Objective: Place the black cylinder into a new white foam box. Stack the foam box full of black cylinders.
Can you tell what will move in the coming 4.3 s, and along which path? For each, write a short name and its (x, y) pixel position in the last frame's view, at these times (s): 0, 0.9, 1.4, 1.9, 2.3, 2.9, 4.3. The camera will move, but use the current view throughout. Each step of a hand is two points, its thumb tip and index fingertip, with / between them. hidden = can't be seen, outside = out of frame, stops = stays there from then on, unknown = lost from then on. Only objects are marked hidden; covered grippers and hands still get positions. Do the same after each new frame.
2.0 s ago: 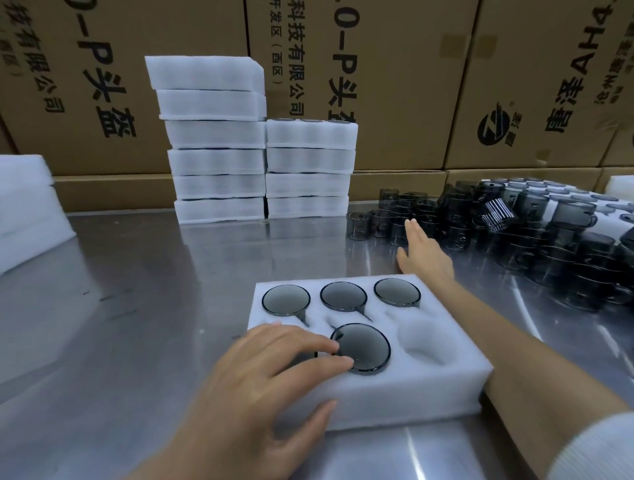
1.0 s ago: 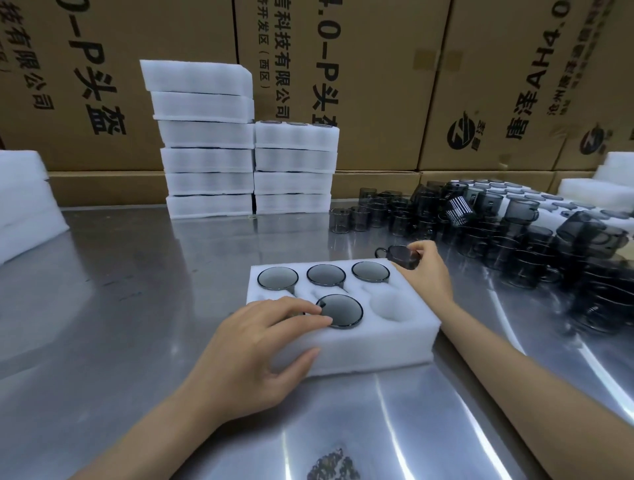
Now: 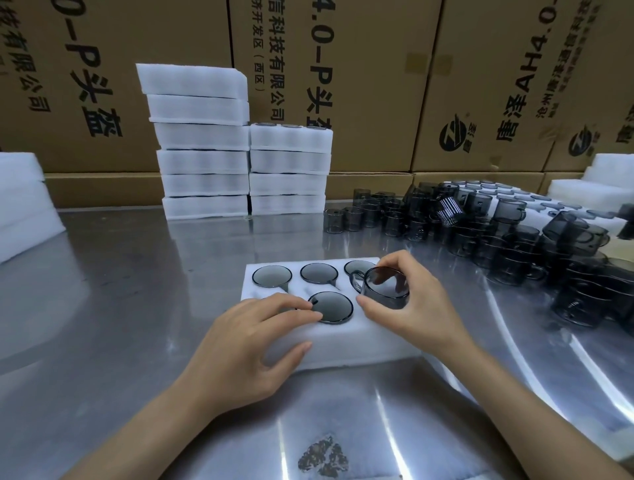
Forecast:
white foam tray: (332, 315) (322, 311) (321, 310) (331, 316) (333, 255) hidden hidden
smoky black glass cup: (384, 287) (386, 305) (380, 301) (382, 299) (377, 229) hidden hidden
left hand: (308, 340)/(318, 316) (384, 347)/(384, 289) (379, 348)/(382, 289) (279, 302)/(268, 288) (292, 245)/(276, 221) unknown
right hand: (359, 299)/(375, 273) (396, 301)/(369, 275) (388, 304)/(370, 276) (407, 285)/(391, 298) (382, 247)/(383, 215) unknown

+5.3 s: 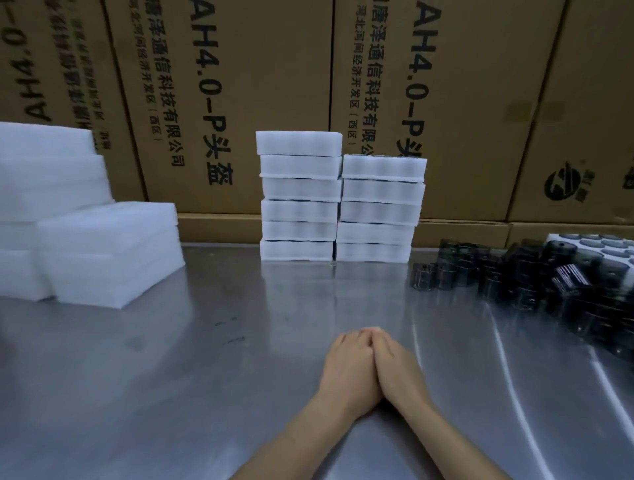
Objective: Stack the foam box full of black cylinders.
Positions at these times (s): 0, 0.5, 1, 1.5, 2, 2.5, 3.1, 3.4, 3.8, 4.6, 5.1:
white foam tray: (111, 226) (110, 226) (115, 225) (168, 207) (373, 334) (401, 403) (412, 393) (415, 379) (417, 365) (401, 371) (409, 371)
smoky black glass cup: (423, 276) (423, 276) (423, 276) (423, 276) (423, 276) (423, 276) (423, 276) (423, 276) (423, 276) (423, 276) (437, 301)
smoky black glass cup: (446, 275) (446, 275) (446, 275) (446, 275) (446, 275) (446, 275) (446, 275) (446, 275) (446, 275) (442, 279) (461, 300)
left hand: (382, 389)/(385, 369) (165, 254)/(154, 235) (131, 249)/(127, 233) (146, 248)/(145, 253) (317, 387)/(314, 388) (325, 316)/(330, 306) (355, 362)/(362, 340) (354, 342)/(358, 322) (355, 346)/(372, 331) (334, 337)/(348, 311) (338, 345)/(343, 313)
right hand: (376, 332)/(359, 340) (320, 366)/(325, 339) (320, 366)/(322, 336) (321, 368)/(325, 340) (489, 324)/(472, 315) (502, 328)/(477, 328) (510, 326)/(492, 324) (474, 329)/(464, 349) (478, 298)/(458, 300) (430, 286)/(434, 273) (446, 312)/(451, 297)

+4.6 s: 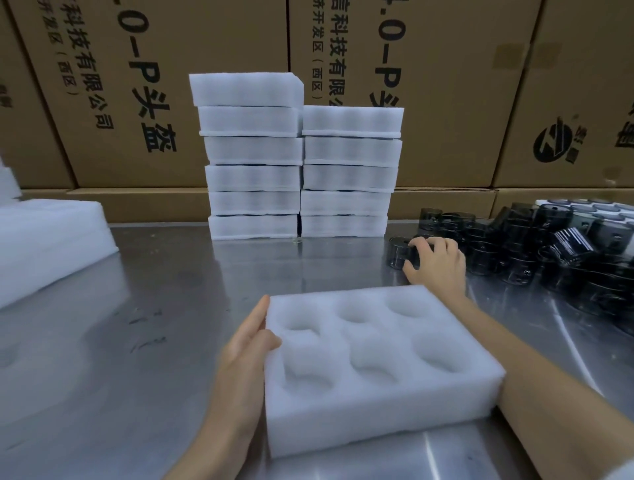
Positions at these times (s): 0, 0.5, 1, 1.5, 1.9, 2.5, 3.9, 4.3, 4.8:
white foam tray: (376, 361) (389, 378) (397, 410) (398, 391) (395, 397) (399, 397) (403, 403) stops
smoky black glass cup: (399, 253) (416, 279) (444, 302) (474, 261) (327, 315) (310, 337) (318, 367) stops
smoky black glass cup: (422, 252) (444, 275) (475, 288) (494, 313) (494, 313) (494, 313) (491, 303) (496, 306) (501, 316)
left hand: (276, 334)/(291, 299) (280, 345)/(289, 300) (279, 359)/(311, 334) (283, 349)/(294, 306) (284, 350)/(296, 306) (282, 338)/(294, 301) (271, 344)/(309, 325) (273, 343)/(309, 329) (273, 339)/(309, 331)
right hand: (409, 261)/(413, 245) (427, 292)/(433, 272) (451, 318)/(455, 316) (472, 202)/(462, 228) (303, 293)/(328, 277) (281, 325)/(294, 291) (490, 298)/(496, 275) (470, 303)/(493, 295) (495, 293)/(511, 281)

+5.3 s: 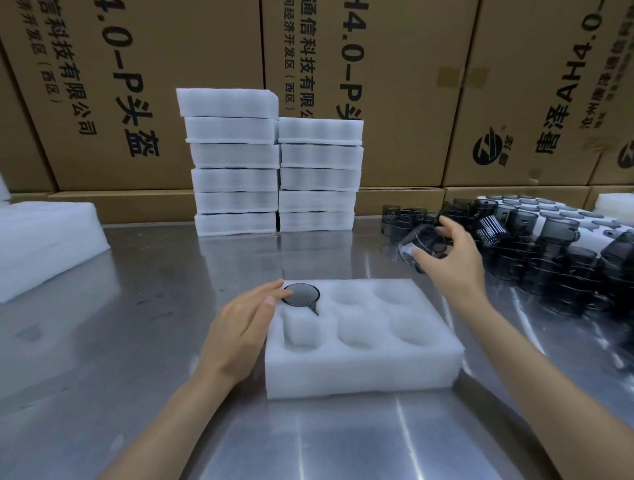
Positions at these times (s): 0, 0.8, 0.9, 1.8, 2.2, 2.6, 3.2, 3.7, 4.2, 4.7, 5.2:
smoky black glass cup: (422, 247) (350, 283) (350, 284) (351, 287) (349, 295) (347, 296) (349, 295) (346, 294) (351, 292) stops
left hand: (269, 295)/(293, 293) (273, 293)/(294, 292) (272, 292)/(295, 291) (334, 311)/(347, 278) (341, 318)/(350, 282) (343, 333)/(352, 290) (346, 332)/(354, 288) (347, 333)/(357, 294) (278, 294)/(309, 289) (272, 292)/(310, 287) (267, 293)/(307, 285)
right hand: (414, 246)/(440, 214) (342, 294)/(337, 255) (342, 293)/(337, 254) (366, 280)/(345, 260) (359, 292)/(345, 273) (357, 302)/(337, 284) (362, 308)/(340, 281) (356, 303)/(341, 279) (473, 279)/(482, 261) (482, 236)/(489, 206) (498, 248)/(489, 213)

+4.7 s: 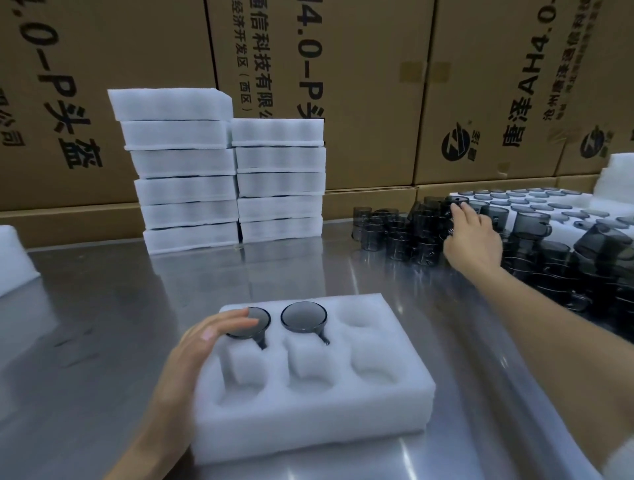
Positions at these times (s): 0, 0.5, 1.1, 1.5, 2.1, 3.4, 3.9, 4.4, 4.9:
smoky black glass cup: (460, 220) (461, 223) (457, 224) (397, 282) (354, 311) (362, 322) (362, 317) stops
smoky black glass cup: (550, 299) (550, 299) (550, 299) (550, 299) (550, 299) (550, 299) (550, 299) (550, 298) (437, 303)
left hand: (209, 324)/(255, 314) (203, 326)/(252, 313) (215, 323)/(258, 330) (213, 330)/(260, 334) (212, 331)/(259, 333) (351, 345)/(358, 304) (356, 344)/(356, 306) (267, 358)/(278, 350) (226, 344)/(256, 326)
right hand: (453, 237)/(458, 204) (471, 248)/(460, 212) (467, 223)/(468, 214) (394, 242)/(391, 267) (342, 295)/(377, 314) (374, 307)/(349, 287) (380, 301)/(364, 281) (491, 312)/(520, 289) (421, 301)/(425, 266)

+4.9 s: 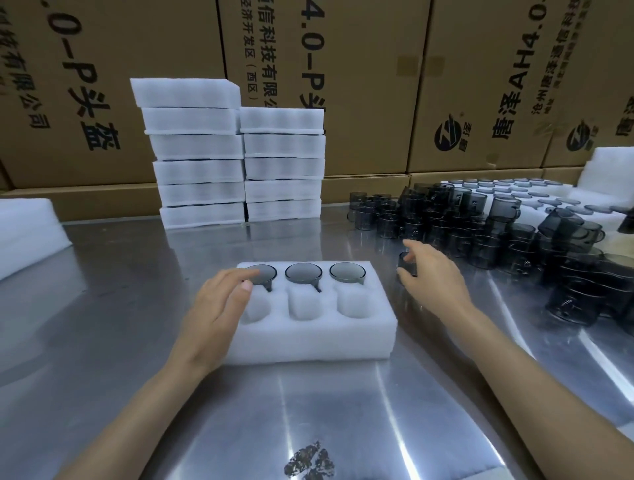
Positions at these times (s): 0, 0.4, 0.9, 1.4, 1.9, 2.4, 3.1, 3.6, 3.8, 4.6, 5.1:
smoky black glass cup: (411, 265) (398, 271) (258, 268) (251, 301) (252, 306) (255, 310) stops
smoky black glass cup: (484, 251) (484, 251) (484, 251) (484, 251) (484, 251) (484, 251) (484, 251) (484, 251) (482, 250) (336, 252) (310, 287)
left hand: (247, 281)/(267, 273) (242, 262)/(244, 250) (215, 262)/(235, 260) (219, 264)/(236, 261) (222, 271)/(237, 259) (249, 326)/(267, 311) (217, 307)/(236, 283) (218, 307)/(240, 288) (219, 306)/(240, 286) stops
right hand: (400, 265)/(405, 238) (392, 264)/(397, 269) (269, 281)/(267, 280) (266, 309)/(266, 306) (268, 310)/(250, 276) (262, 322)/(253, 288) (435, 261)/(446, 241) (476, 267)/(494, 243) (472, 264)/(479, 250) (305, 262)/(331, 222) (284, 297)/(288, 269)

